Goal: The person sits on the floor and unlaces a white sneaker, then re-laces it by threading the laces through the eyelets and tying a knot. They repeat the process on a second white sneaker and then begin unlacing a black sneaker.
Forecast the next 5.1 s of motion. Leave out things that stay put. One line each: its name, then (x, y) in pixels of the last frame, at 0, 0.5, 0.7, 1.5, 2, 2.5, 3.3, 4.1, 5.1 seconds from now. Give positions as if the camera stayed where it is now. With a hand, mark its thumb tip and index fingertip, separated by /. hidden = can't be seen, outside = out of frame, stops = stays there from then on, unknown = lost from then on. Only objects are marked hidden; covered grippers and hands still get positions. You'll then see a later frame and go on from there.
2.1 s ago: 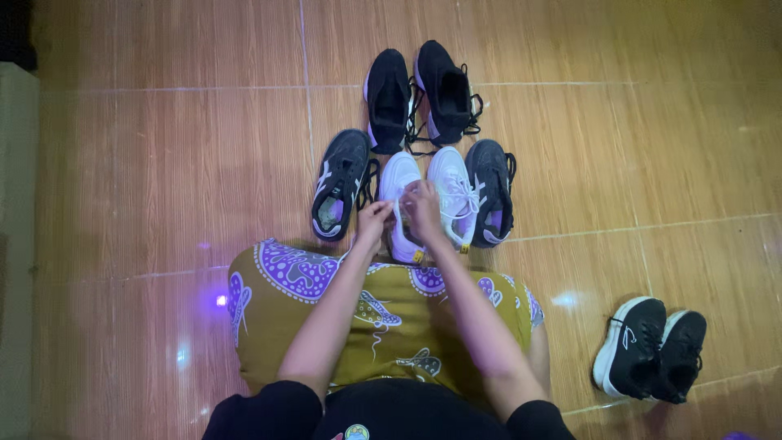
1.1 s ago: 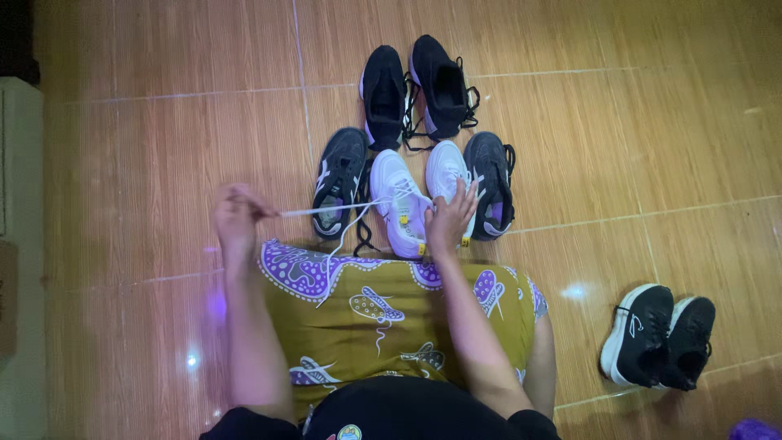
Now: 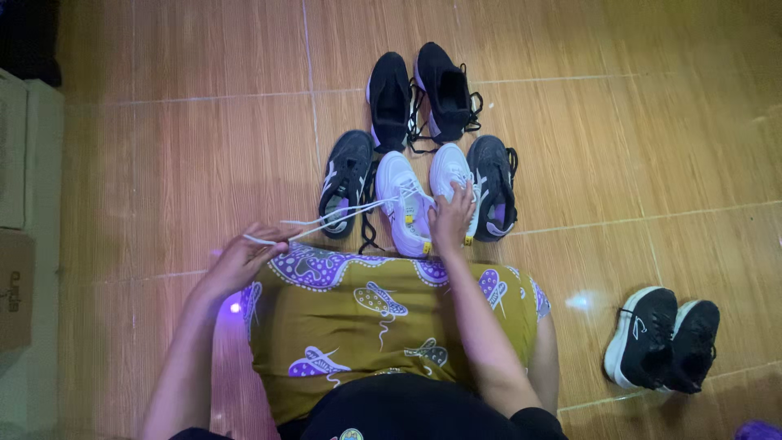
white shoelace: (357, 209) (352, 210) (352, 203) (393, 198) (411, 192) (413, 193) (415, 193) (415, 195) (400, 204)
left hand: (285, 250)/(295, 236) (295, 200)/(311, 212) (287, 204)/(309, 216) (385, 164)/(387, 167) (420, 198)/(413, 199) (420, 200)/(416, 201) (405, 211)/(385, 182) (403, 213)/(396, 209) (399, 211)/(397, 208)
right hand: (431, 211)/(433, 202) (396, 213)/(395, 195) (386, 201)/(386, 193) (417, 213)/(421, 200) (430, 196)/(425, 195) (429, 196)/(423, 194) (456, 178)/(451, 184) (436, 186)/(437, 180) (402, 203)/(406, 198)

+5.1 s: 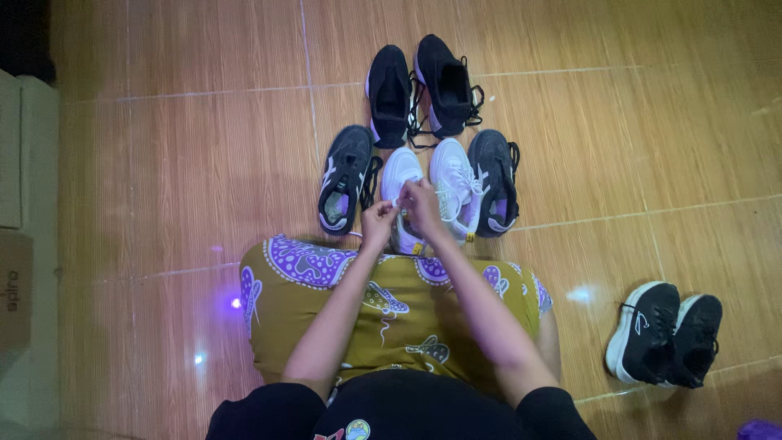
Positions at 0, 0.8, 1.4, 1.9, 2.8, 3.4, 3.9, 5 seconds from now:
white shoelace: (400, 202) (401, 198) (376, 202) (395, 206) (422, 201) stops
left hand: (399, 209)/(397, 205) (394, 201)/(396, 200) (290, 179)/(297, 177) (387, 202)/(384, 199) (419, 199)/(421, 192) (419, 210)/(417, 206) stops
right hand: (402, 201)/(406, 196) (406, 203)/(402, 188) (427, 226)/(446, 199) (420, 216)/(427, 206) (428, 206)/(428, 205) stops

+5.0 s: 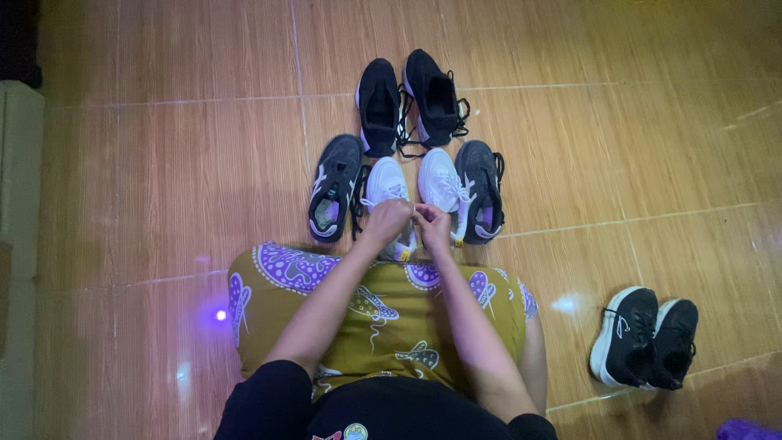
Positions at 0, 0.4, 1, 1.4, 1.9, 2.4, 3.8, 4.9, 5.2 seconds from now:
white shoelace: (404, 203) (401, 200) (417, 204) (399, 219) (390, 195) (385, 194) (397, 204) (411, 193) (409, 193)
left hand: (407, 213)/(405, 213) (407, 213)/(404, 205) (391, 229)/(369, 207) (385, 168)/(376, 171) (416, 175)/(411, 152) (402, 184)/(406, 174) (380, 200)/(376, 199) (396, 187)/(400, 184) (396, 205)/(391, 200)
right hand: (413, 212)/(413, 206) (417, 203)/(413, 203) (518, 166)/(513, 170) (426, 192)/(427, 171) (424, 171)/(423, 167) (418, 170)/(410, 177) (426, 194)/(427, 201) (399, 204)/(396, 196) (401, 200)/(398, 194)

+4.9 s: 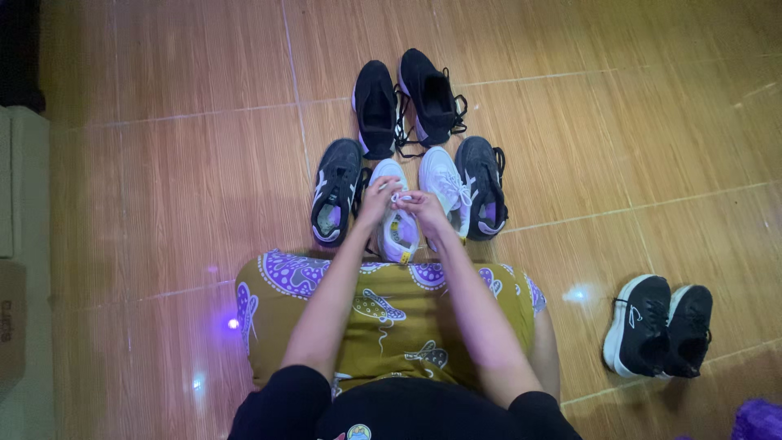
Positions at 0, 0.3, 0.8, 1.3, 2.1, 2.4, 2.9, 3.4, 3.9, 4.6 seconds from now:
white sneaker (left shoe): (395, 211) (395, 211) (395, 211) (395, 211) (395, 211) (395, 209) (389, 202) (381, 152) (381, 156) (234, 144)
white sneaker (right shoe): (445, 196) (445, 196) (445, 196) (445, 196) (445, 196) (445, 196) (438, 197) (429, 156) (428, 162) (289, 144)
white shoelace: (400, 197) (399, 197) (396, 194) (395, 196) (394, 203) (173, 202) stops
left hand: (396, 188)/(400, 183) (398, 205)/(392, 200) (395, 201)/(392, 196) (394, 203)/(394, 196) (385, 223)/(377, 219) (397, 233)/(370, 212) (387, 228)/(382, 211) (375, 200)/(354, 168) (375, 203)/(354, 169) (241, 190)/(216, 163)
right hand: (400, 203)/(397, 196) (402, 200)/(399, 194) (401, 195)/(402, 188) (401, 197)/(399, 199) (410, 195)/(406, 198) (469, 194)/(469, 190) (460, 209)/(461, 204) (444, 193)/(446, 193) (441, 205)/(440, 201) (312, 183)/(312, 177)

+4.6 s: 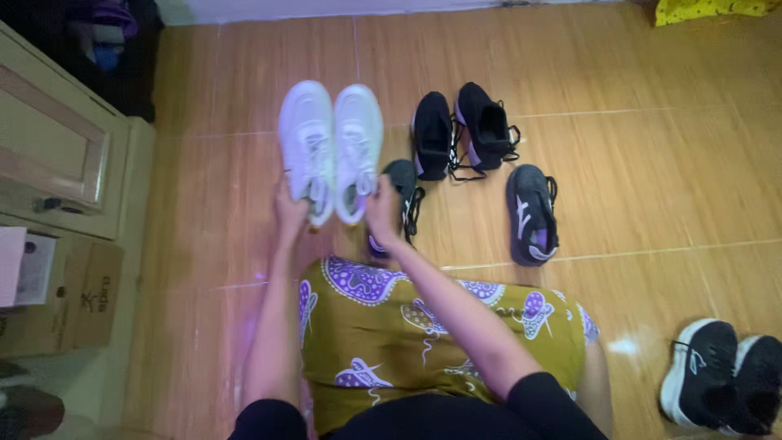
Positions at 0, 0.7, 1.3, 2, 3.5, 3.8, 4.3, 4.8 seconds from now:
white sneaker (left shoe): (308, 150) (256, 211) (250, 208) stops
white sneaker (right shoe): (357, 152) (294, 210) stops
dark sneaker with white stripes: (396, 205) (396, 205) (396, 205) (396, 199) (437, 218) stops
black shoelace: (415, 213) (415, 213) (415, 213) (424, 207) (475, 181) (444, 154) (442, 147) (429, 149)
left hand: (306, 192)/(289, 167) (248, 234)/(248, 227) (322, 197)/(310, 177) (381, 224)/(376, 193) (385, 157)/(390, 155) (400, 158)/(399, 151) (457, 192)/(456, 193) (446, 195)/(443, 196)
right hand: (370, 189)/(370, 184) (299, 224)/(305, 216) (403, 211)/(399, 206) (413, 229)/(414, 225) (589, 168)/(583, 158) (496, 222)/(499, 235) (468, 181)/(469, 174) (475, 188)/(472, 180)

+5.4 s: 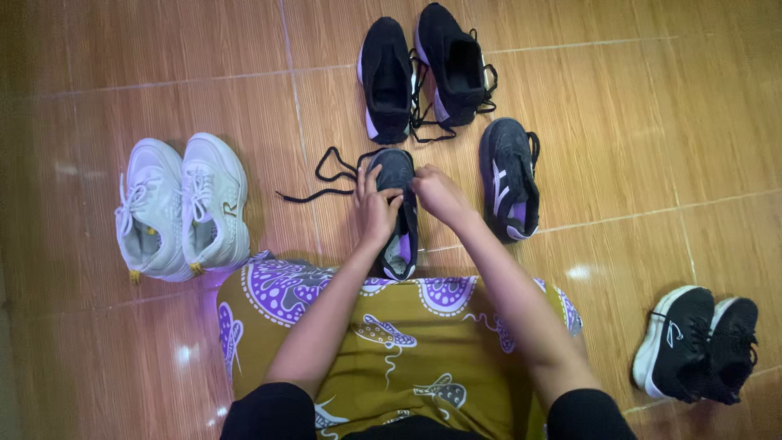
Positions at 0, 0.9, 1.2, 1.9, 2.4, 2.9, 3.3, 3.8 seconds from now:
dark sneaker with white stripes: (392, 214) (384, 221) (399, 220) (420, 222) (438, 260) (422, 226) stops
black shoelace: (358, 169) (356, 173) (339, 182) (385, 193) (459, 212) (461, 200) (434, 172) (436, 173)
left hand: (401, 201)/(399, 194) (392, 202)/(385, 192) (390, 212)/(386, 208) unknown
right hand: (421, 189)/(419, 190) (402, 219)/(410, 220) (421, 210)/(426, 213) (439, 213)/(447, 215) (471, 181)/(485, 121) (717, 29)/(697, 34) (420, 211)/(422, 204) (419, 217)/(421, 211)

